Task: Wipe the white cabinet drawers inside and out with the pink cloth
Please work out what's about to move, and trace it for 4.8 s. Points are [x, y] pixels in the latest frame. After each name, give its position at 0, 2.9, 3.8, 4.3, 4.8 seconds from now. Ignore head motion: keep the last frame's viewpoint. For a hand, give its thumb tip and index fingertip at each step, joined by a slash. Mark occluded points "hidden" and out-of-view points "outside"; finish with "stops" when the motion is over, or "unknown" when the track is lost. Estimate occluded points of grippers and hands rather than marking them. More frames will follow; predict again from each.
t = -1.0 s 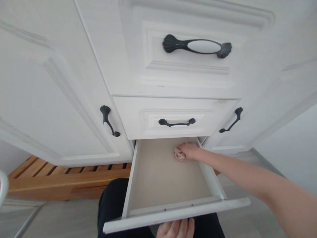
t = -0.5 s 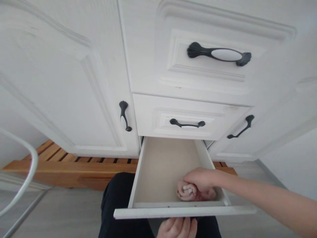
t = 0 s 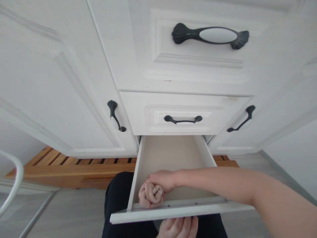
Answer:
pink cloth: [151, 194] [169, 143] [183, 143] [182, 151] [140, 146]
white drawer with black handle: [177, 192] [175, 147] stops
right hand: [157, 198]/[152, 195] [176, 148]/[171, 143] [190, 145]/[181, 144] [190, 153]/[180, 152] [142, 155]/[137, 154]

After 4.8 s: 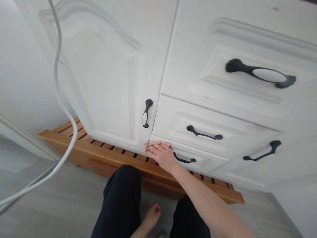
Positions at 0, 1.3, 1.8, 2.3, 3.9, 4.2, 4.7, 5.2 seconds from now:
pink cloth: [153, 145] [161, 147] [146, 147] [151, 152] [170, 160] [182, 165] [203, 166] [182, 212]
right hand: [153, 154]/[148, 152] [162, 152]/[158, 147] [148, 151]/[145, 147] [149, 157]/[147, 154] [171, 160]/[171, 157] [188, 163]/[185, 160] [208, 168]/[205, 164] [187, 206]/[183, 196]

